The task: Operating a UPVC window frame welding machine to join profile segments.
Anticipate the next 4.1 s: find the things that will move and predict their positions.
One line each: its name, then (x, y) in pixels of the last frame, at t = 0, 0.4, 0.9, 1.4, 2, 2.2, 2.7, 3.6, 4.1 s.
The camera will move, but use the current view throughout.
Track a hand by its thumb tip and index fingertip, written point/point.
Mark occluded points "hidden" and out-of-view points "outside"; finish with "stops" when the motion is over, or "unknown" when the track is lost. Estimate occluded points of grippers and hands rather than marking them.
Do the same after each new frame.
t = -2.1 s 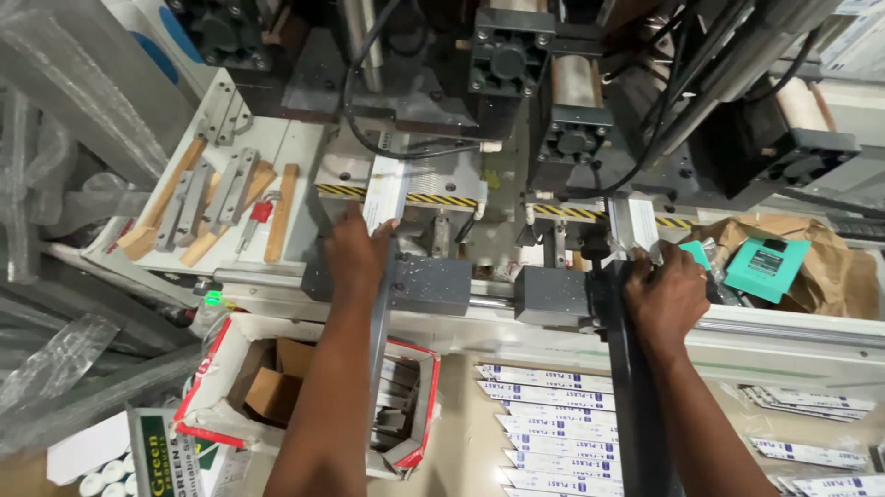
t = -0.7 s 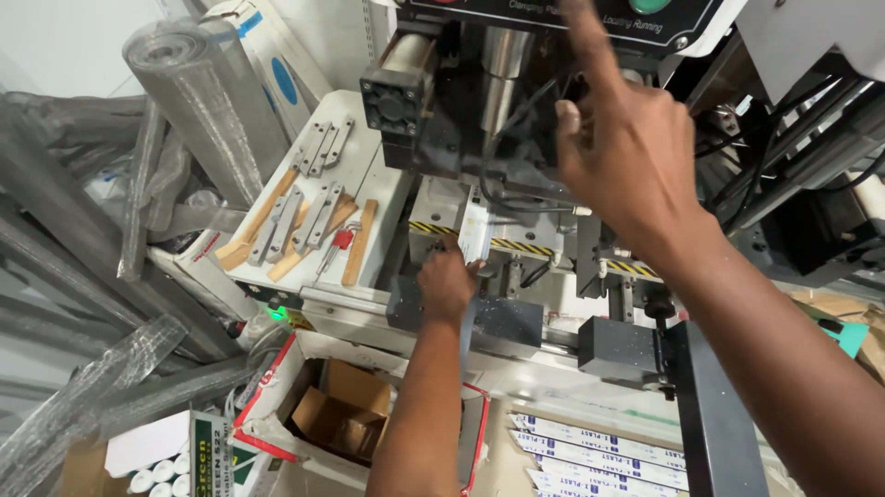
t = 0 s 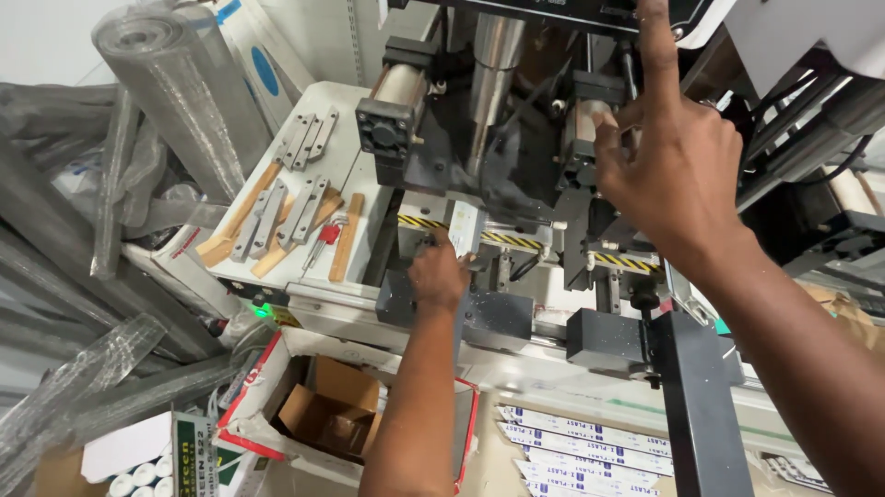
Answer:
left hand: (468, 260)/(435, 233) (471, 255)/(439, 238) (469, 258)/(439, 239) (464, 258)/(431, 244) (481, 379)/(445, 328) (472, 378)/(447, 340) (479, 377)/(450, 342) stops
right hand: (611, 128)/(671, 6) (606, 124)/(672, 7) (626, 137)/(682, 28) (670, 414)/(733, 383) stops

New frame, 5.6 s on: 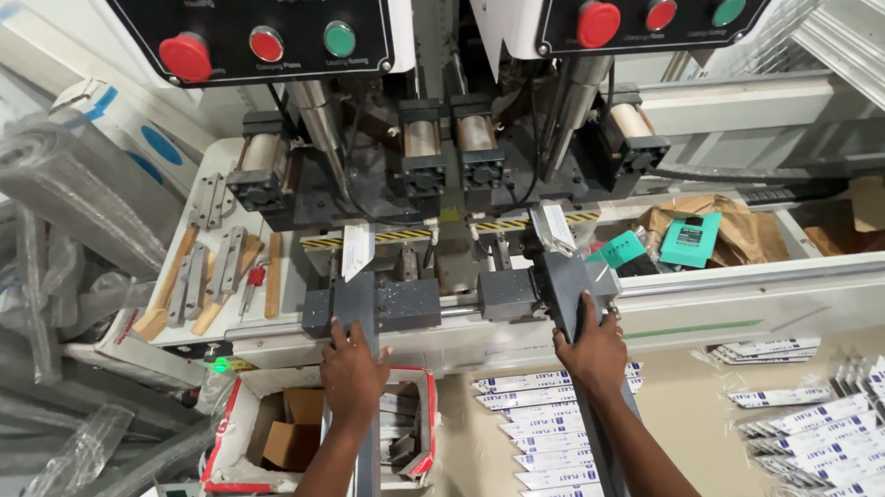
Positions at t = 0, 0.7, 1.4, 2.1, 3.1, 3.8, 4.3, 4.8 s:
right hand: (555, 334)/(589, 291) (588, 299)/(634, 297) (574, 280)/(636, 288) (552, 323)/(598, 289) (560, 328)/(596, 291) stops

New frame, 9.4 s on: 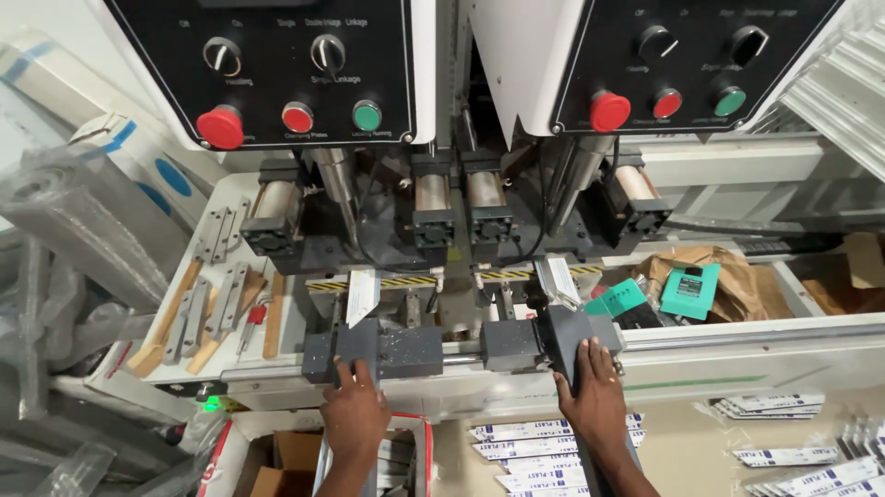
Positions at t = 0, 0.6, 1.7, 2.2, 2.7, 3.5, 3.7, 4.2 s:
left hand: (376, 397)/(355, 371) (383, 388)/(359, 363) (382, 383)/(356, 356) (382, 383)/(356, 348) stops

